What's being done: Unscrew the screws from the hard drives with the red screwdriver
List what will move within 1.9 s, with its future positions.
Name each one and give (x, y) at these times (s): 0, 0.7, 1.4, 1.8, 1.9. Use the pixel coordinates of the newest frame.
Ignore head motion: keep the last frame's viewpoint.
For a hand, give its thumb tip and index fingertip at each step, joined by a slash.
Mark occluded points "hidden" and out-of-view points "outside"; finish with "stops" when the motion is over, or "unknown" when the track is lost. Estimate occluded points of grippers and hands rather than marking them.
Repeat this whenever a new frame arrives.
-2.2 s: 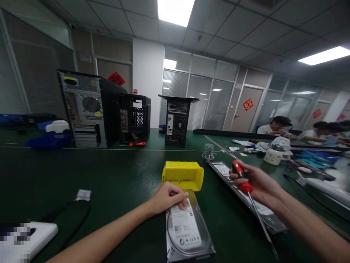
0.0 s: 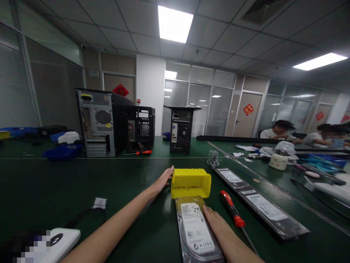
silver hard drive with white label: (196, 229) (155, 226) (141, 199) (144, 191) (142, 191)
left hand: (173, 167)/(176, 169) (158, 174)/(157, 181) (151, 174)/(147, 179) unknown
right hand: (208, 249)/(202, 213) outside/(167, 208) (129, 225)/(154, 188) (134, 216)/(155, 181) (135, 215)/(155, 180)

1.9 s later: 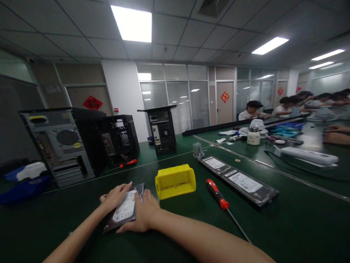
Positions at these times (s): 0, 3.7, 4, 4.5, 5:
silver hard drive with white label: (250, 186) hidden (196, 241) (193, 235) (190, 230)
yellow plastic bin: (176, 181) (176, 181) (176, 181) (176, 182) (174, 188)

